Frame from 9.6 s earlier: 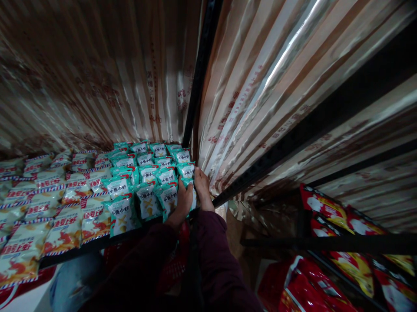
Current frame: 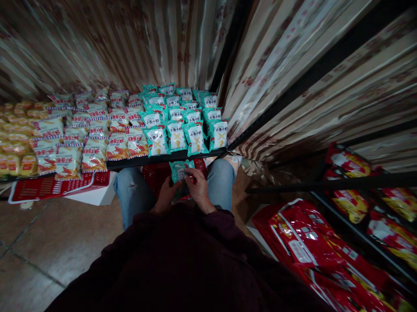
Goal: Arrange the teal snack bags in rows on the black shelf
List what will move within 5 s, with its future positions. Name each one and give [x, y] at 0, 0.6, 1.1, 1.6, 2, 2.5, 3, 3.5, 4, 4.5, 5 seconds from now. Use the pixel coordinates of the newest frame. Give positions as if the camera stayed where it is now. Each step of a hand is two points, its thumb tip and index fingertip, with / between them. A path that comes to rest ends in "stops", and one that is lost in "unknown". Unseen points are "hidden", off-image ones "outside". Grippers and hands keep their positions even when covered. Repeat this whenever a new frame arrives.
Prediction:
teal snack bag: [180, 174] [179, 175] [180, 168] [179, 166] [178, 166] [180, 165] [183, 162] [183, 161] [183, 159] [182, 157] [181, 151]
left hand: [182, 180]/[178, 176] [180, 177]/[179, 173] [179, 170]/[179, 166] [178, 168]/[178, 162] [179, 167]/[176, 160] [177, 167]/[177, 161] [178, 168]/[178, 160] [176, 170]/[177, 161] [178, 171]/[180, 161] [181, 173]/[181, 160] [179, 169]/[178, 154]
right hand: [187, 176]/[184, 171] [189, 173]/[187, 167] [192, 169]/[188, 163] [192, 167]/[186, 164] [189, 168]/[186, 161] [186, 169]/[186, 161] [182, 171]/[185, 161] [187, 166]/[187, 157] [184, 164]/[184, 157] [188, 161]/[190, 150] [185, 154]/[188, 145]

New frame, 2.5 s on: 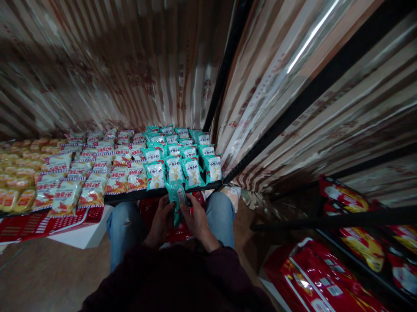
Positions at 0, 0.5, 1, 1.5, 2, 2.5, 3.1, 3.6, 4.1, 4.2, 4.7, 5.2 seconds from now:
teal snack bag: [177, 200] [179, 197] [180, 195] [180, 194] [179, 191] [177, 185] [176, 177] [176, 174] [175, 175] [175, 174] [180, 177] [190, 179]
left hand: [174, 203]/[173, 195] [174, 204]/[175, 194] [172, 206]/[174, 196] [175, 207]/[177, 195] [177, 209]/[177, 195] [176, 204]/[175, 188] [174, 197]/[173, 182] [175, 194]/[174, 180] [176, 193]/[174, 180] [176, 192]/[174, 180] [178, 193]/[177, 181] [187, 194]/[187, 183]
right hand: [182, 204]/[183, 196] [179, 207]/[182, 196] [183, 202]/[183, 191] [180, 199]/[181, 191] [184, 196]/[186, 184] [181, 188]/[184, 179] [182, 185]/[183, 174] [182, 186]/[183, 174] [184, 186]/[184, 175] [184, 186]/[184, 174] [185, 188]/[188, 175] [193, 191]/[197, 178]

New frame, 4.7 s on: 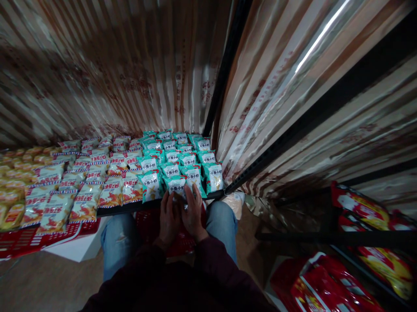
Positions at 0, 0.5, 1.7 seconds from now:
teal snack bag: [177, 188] [188, 190] [193, 182]
left hand: [175, 206]/[173, 193] [184, 208]/[185, 195] [191, 197]/[189, 185]
right hand: [183, 201]/[186, 187] [191, 204]/[195, 190] [193, 191]/[202, 179]

